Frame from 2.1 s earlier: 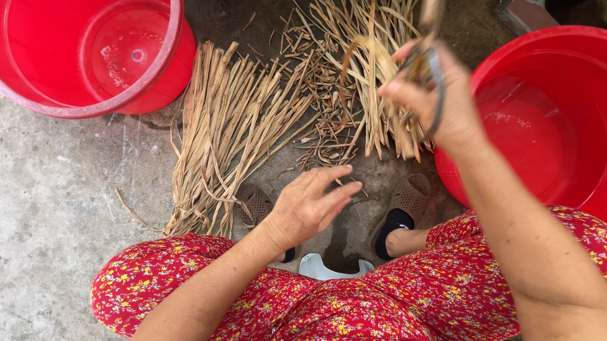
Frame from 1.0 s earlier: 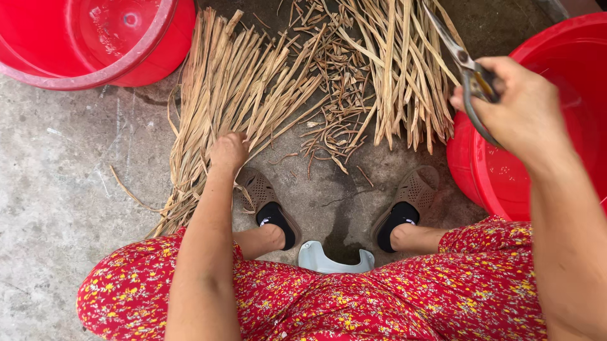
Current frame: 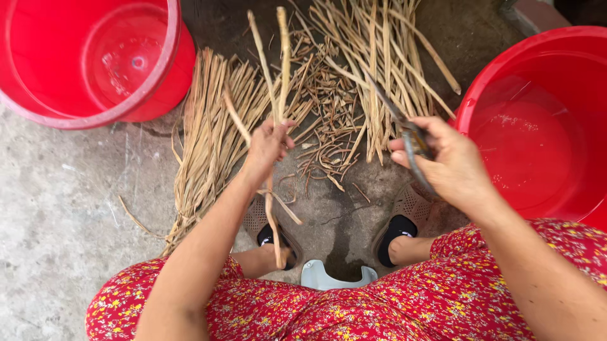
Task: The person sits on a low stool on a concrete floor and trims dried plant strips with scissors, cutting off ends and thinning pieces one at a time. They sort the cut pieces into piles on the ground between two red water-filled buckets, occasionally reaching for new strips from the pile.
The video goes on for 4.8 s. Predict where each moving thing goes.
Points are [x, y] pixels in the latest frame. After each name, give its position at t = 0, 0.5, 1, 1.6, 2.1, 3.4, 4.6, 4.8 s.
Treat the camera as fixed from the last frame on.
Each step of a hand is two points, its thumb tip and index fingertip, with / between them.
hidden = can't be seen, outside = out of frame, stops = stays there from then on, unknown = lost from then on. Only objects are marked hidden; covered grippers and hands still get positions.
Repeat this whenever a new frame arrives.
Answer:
metal scissors: [408, 129] [356, 145] [337, 167] [322, 207] [355, 152] [343, 146] [358, 139] [342, 152]
pair of long dried strips: [277, 128] [342, 179] [324, 158] [286, 148] [298, 167] [320, 178] [321, 171] [325, 171]
broad tan dried strip: [241, 128] [234, 91] stops
left hand: [288, 118]/[295, 122] [352, 201]/[359, 202] [317, 154]/[330, 145] [258, 114]/[258, 105] [288, 144]/[301, 136] [314, 151]/[315, 150] [313, 149]/[309, 150] [319, 149]/[316, 147]
right hand: [396, 156]/[403, 126] [344, 175]/[353, 147] [329, 198]/[333, 170] [321, 226]/[321, 205] [341, 187]/[353, 142] [324, 187]/[349, 134] [336, 170]/[343, 142] [327, 178]/[331, 150]

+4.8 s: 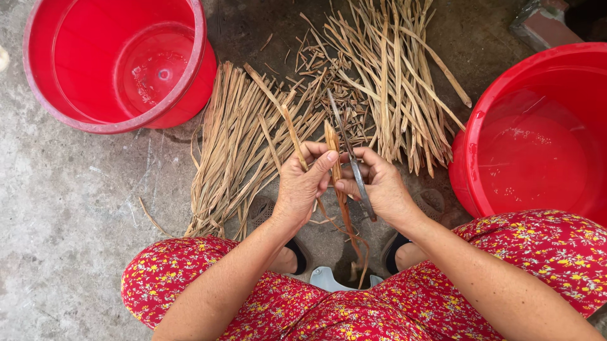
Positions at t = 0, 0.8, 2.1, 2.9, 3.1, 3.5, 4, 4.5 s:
metal scissors: [352, 157] [363, 156] [384, 143] [390, 138] [408, 121] [412, 123] [406, 135] [340, 187]
pair of long dried strips: [336, 175] [347, 152] [268, 130] [302, 151] [287, 145] [278, 142] [270, 138] [255, 149]
left hand: [330, 154]/[328, 152] [340, 160]/[344, 137] [272, 140]/[294, 142] [302, 159]/[317, 168] [292, 154]/[300, 155] [281, 149]/[276, 140] [272, 146]/[270, 141] [239, 129]/[269, 123]
right hand: [338, 182]/[341, 156] [346, 168]/[356, 137] [369, 177]/[376, 139] [377, 162]/[381, 144] [392, 153]/[401, 124] [392, 160]/[421, 116] [390, 161]/[403, 136] [321, 213]/[325, 176]

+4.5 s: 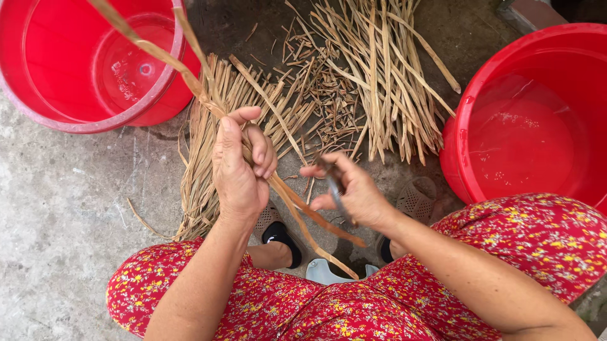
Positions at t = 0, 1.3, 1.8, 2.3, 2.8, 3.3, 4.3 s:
metal scissors: [332, 178] [494, 49] [414, 97] [386, 96] [345, 167] [356, 147] [353, 133]
broad tan dried strip: [272, 109] [272, 109] [303, 86] [382, 143] [237, 155] [234, 140] [310, 141]
left hand: [224, 121]/[256, 114] [296, 130]/[287, 120] [328, 120]/[320, 109] [385, 190]/[391, 176] [215, 74]/[241, 52] [257, 100]/[263, 95] [321, 126]/[320, 120]
right hand: [314, 206]/[316, 167] [462, 73]/[479, 48] [404, 121]/[411, 99] [370, 119]/[375, 97] [338, 190]/[331, 170] [346, 175]/[350, 136] [342, 174]/[353, 122]

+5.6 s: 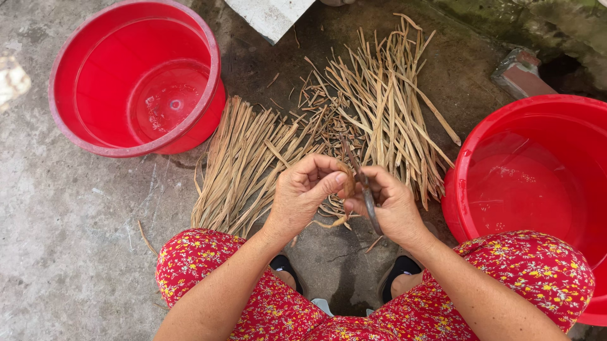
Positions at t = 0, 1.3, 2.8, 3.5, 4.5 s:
metal scissors: [361, 180] [375, 204] [363, 183] [373, 169] [294, 179]
broad tan dried strip: [347, 185] [279, 170] [302, 197] [331, 119] hidden
orange-brown dried strip: [279, 156] [279, 156] [279, 156] [279, 156] [259, 154]
left hand: [339, 176]/[341, 172] [283, 160]/[297, 142] [331, 213]/[341, 219] [155, 125]/[144, 97] [146, 138]/[154, 126]
right hand: [349, 202]/[354, 170] [360, 227]/[352, 196] [353, 214]/[351, 185] [357, 180]/[363, 156] [290, 184]/[296, 170]

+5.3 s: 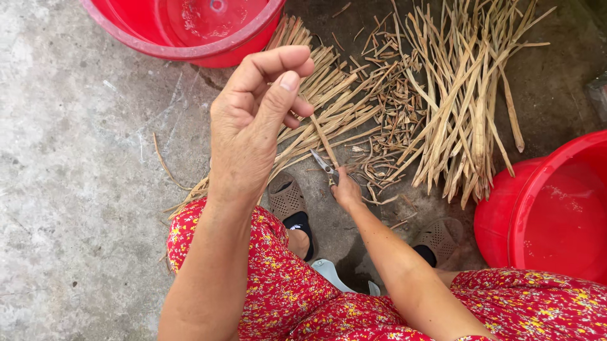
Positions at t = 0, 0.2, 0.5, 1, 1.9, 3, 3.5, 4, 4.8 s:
metal scissors: [330, 170] [335, 175] [337, 175] [349, 196] [428, 195] [422, 192] [537, 222] [389, 232] [416, 206]
orange-brown dried strip: [327, 148] [326, 144] [333, 132] [358, 146] [419, 239] [412, 248] [538, 243] [364, 178] [381, 206]
left hand: [291, 78]/[300, 56] [292, 74]/[301, 53] [287, 57]/[293, 41] [370, 106]/[361, 87] [412, 167]/[417, 149] [414, 178]/[412, 172] [418, 185]/[413, 195] [347, 85]/[357, 74] [376, 204]/[384, 203]
right hand: [325, 181]/[334, 159] [330, 186]/[338, 164] [324, 182]/[332, 162] [347, 214]/[354, 188] [397, 233]/[432, 179] [396, 218]/[418, 180] [476, 214]/[509, 196] [374, 254]/[374, 220] [402, 231]/[401, 186]

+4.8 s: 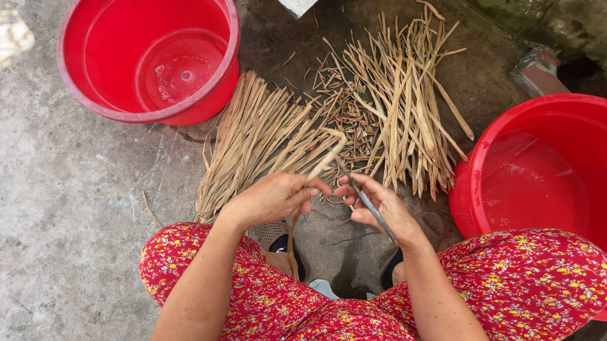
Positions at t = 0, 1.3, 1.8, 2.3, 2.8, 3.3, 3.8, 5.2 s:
metal scissors: [358, 191] [356, 170] [486, 91] [497, 107] [509, 125] [485, 130] [375, 148] [331, 214]
orange-brown dried strip: [305, 185] [329, 128] hidden hidden hidden hidden hidden hidden
pair of tapered dried stalks: hidden hidden hidden hidden [291, 155] [311, 146] [359, 149] [286, 149]
left hand: [317, 193]/[327, 193] [234, 115]/[242, 95] [251, 124]/[255, 112] [273, 145]/[270, 139] [283, 178]/[270, 164] [300, 170]/[291, 170] [359, 203]/[358, 206] [289, 115]/[296, 105]
right hand: [349, 215]/[345, 178] [337, 173]/[348, 156] [460, 98]/[483, 76] unknown

